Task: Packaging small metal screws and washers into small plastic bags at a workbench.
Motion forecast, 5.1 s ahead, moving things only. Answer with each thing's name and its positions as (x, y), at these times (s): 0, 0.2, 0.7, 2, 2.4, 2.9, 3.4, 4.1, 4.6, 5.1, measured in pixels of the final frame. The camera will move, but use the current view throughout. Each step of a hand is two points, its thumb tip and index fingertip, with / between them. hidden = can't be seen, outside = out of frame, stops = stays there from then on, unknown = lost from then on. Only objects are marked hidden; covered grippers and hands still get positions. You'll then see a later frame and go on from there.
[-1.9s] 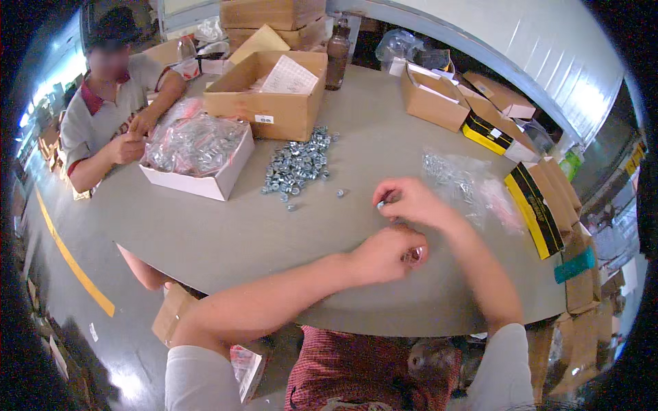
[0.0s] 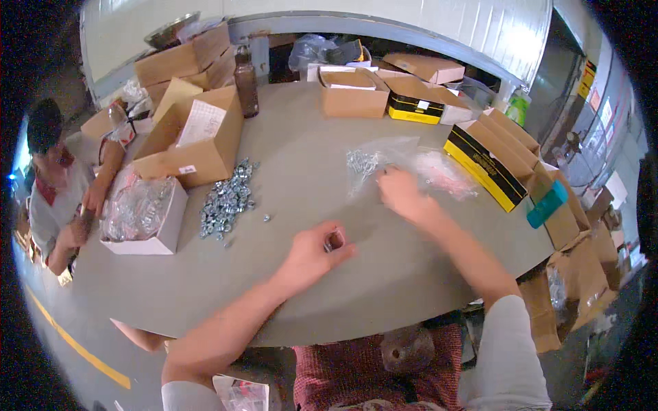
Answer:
small clear zip bag: (334, 240) (332, 241) (337, 245) (332, 241) (338, 243) (342, 243) (338, 255) (430, 287) hidden hidden
few silver screws: hidden (373, 199) (376, 198) (331, 240) hidden hidden hidden hidden hidden hidden
left hand: (353, 251)/(338, 249) (353, 252)/(338, 248) (356, 256)/(342, 250) (358, 251)/(351, 233) (349, 251)/(350, 240) (336, 238)/(338, 231) (335, 242)/(332, 242) (333, 241)/(333, 239) (338, 231)/(335, 233) (340, 236)/(337, 236)
right hand: (380, 190)/(382, 184) (378, 204)/(373, 193) (381, 203)/(377, 197) (344, 241)/(331, 230) (353, 238)/(351, 233) (354, 236)/(356, 230) (344, 244)/(347, 239) (449, 270)/(439, 280) (477, 216)/(474, 215) (430, 175)/(425, 178)

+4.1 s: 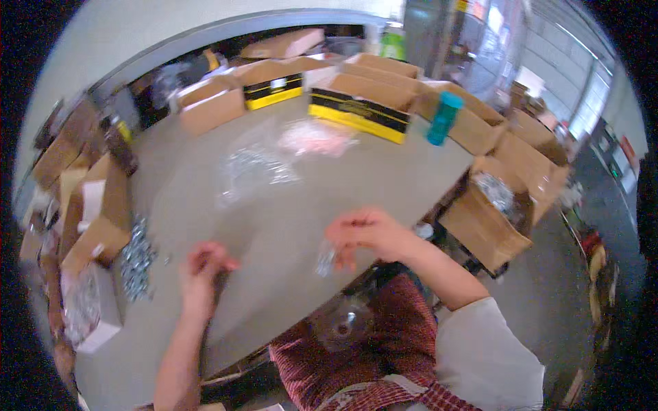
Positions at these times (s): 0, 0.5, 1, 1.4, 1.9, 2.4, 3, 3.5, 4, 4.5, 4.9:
small clear zip bag: hidden hidden hidden (243, 237) (240, 243) (251, 252) (232, 230) (216, 226) (218, 236) (224, 237) (233, 236)
pile of metal nuts: (137, 262) (137, 262) (137, 262) (137, 262) (137, 262) (137, 262) (137, 262) (137, 262) (137, 262) (142, 266) (156, 264)
left hand: (224, 253)/(224, 251) (224, 242)/(225, 244) (232, 245)/(231, 245) (239, 235)/(234, 228) (219, 234)/(212, 228) (245, 249)/(248, 256) (213, 230)/(225, 238) (200, 228)/(196, 226) (225, 234)/(217, 238) (238, 244)/(225, 236) (251, 243)/(239, 241)
right hand: (337, 232)/(336, 245) (366, 162)/(364, 162) (300, 146)/(299, 150) (257, 233)/(250, 229) (256, 249)/(265, 245) (256, 255)/(262, 249) (256, 242)/(248, 235) (258, 239)/(237, 226) (158, 208)/(154, 203) (137, 243)/(141, 243) (150, 229)/(150, 226)

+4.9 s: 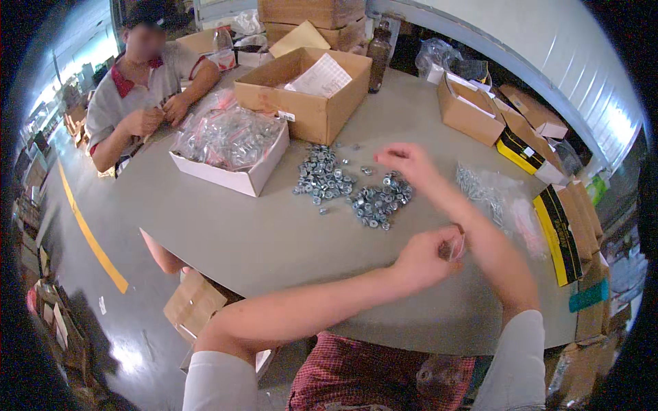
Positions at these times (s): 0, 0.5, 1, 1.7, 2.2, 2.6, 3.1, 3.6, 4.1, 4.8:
small clear zip bag: (452, 248) (453, 266) (462, 282) (459, 275) (443, 258) (435, 264) (445, 273) (447, 290) (447, 302) (445, 300)
pile of metal nuts: (352, 188) (352, 188) (349, 192) (353, 191) (365, 194) stops
handful of metal nuts: hidden hidden hidden hidden hidden hidden hidden (416, 218) (440, 231) (435, 228)
left hand: (459, 267)/(454, 256) (453, 274)/(449, 267) (459, 295)/(470, 269) (461, 304)/(469, 282) (440, 262)/(445, 257) (436, 259)/(443, 248) (448, 279)/(442, 271) (449, 291)/(445, 282) (448, 306)/(449, 296) (446, 303)/(445, 295)
right hand: (378, 160)/(375, 155) (317, 95)/(319, 92) (303, 155)/(302, 145) (402, 233)/(394, 197) (476, 288)/(460, 274) (454, 293)/(438, 268) (436, 219)/(428, 199) (414, 235)/(413, 211) (451, 249)/(437, 226) (428, 243)/(423, 221)

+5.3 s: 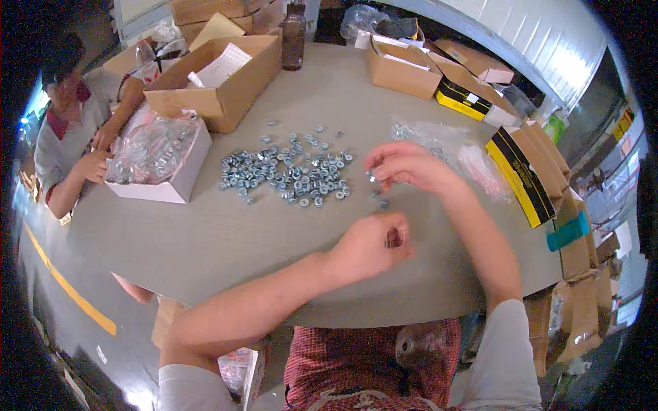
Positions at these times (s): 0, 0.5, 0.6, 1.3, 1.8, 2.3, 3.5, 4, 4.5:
small clear zip bag: (396, 238) (387, 220) (385, 222) (368, 204) (379, 215) (380, 218) (393, 219) (388, 219) (399, 220)
handful of metal nuts: (373, 176) (393, 218) (385, 225) hidden hidden hidden hidden hidden hidden
few silver screws: hidden hidden hidden hidden (435, 178) (428, 180) (402, 203) (385, 218) hidden
left hand: (411, 255)/(401, 246) (415, 236)/(401, 228) (413, 238)/(399, 231) (383, 211)/(372, 208) (393, 223)/(379, 217) (390, 225)/(380, 215) (402, 234)/(398, 227) (404, 235)/(394, 223) (389, 207)/(387, 206)
right hand: (378, 179)/(370, 175) (405, 215)/(391, 207) (408, 207)/(397, 201) (421, 170)/(417, 149) (438, 191)/(435, 171) (421, 169)/(440, 182) (404, 208)/(395, 204) (410, 221)/(400, 206) (408, 213)/(407, 205)

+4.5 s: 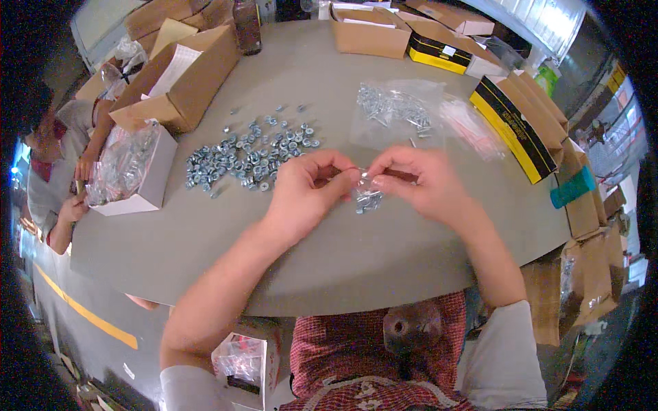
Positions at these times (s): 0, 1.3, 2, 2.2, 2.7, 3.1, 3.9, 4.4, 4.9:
small clear zip bag: hidden hidden hidden (400, 179) (410, 199) (408, 197) (413, 197) (408, 192) (409, 185)
left hand: (354, 179)/(352, 178) (364, 206)/(363, 202) (402, 169)/(401, 172) (397, 165)/(404, 168) (404, 195)/(402, 196) (402, 165)/(394, 160) (408, 189)/(409, 201) (406, 189)/(405, 187) (410, 187)/(408, 184)
right hand: (375, 183)/(375, 174) (482, 164)/(486, 165) (415, 185)/(412, 174) (430, 170)/(425, 157) (429, 206)/(427, 205) (422, 212)/(430, 214) (420, 202)/(423, 198) (415, 195)/(417, 183) (415, 190)/(416, 175)

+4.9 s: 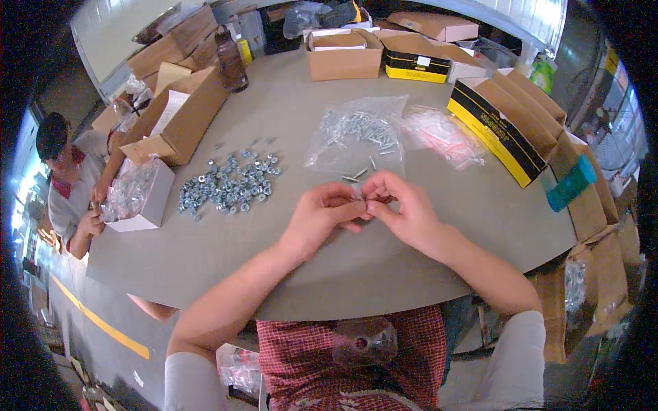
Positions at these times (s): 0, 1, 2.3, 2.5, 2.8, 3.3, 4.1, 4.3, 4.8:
left hand: (360, 204)/(361, 202) (356, 200)/(357, 199) (356, 208)/(349, 209) (359, 209)/(354, 211) (355, 208)/(352, 209) (350, 208)/(352, 204) (352, 212)/(352, 204) (352, 214)/(353, 205) (353, 218)/(356, 208)
right hand: (368, 207)/(367, 192) (367, 207)/(359, 197) (362, 219)/(363, 199) (367, 214)/(369, 209) (367, 210)/(368, 210) (368, 209)/(366, 209) (366, 218)/(367, 211) stops

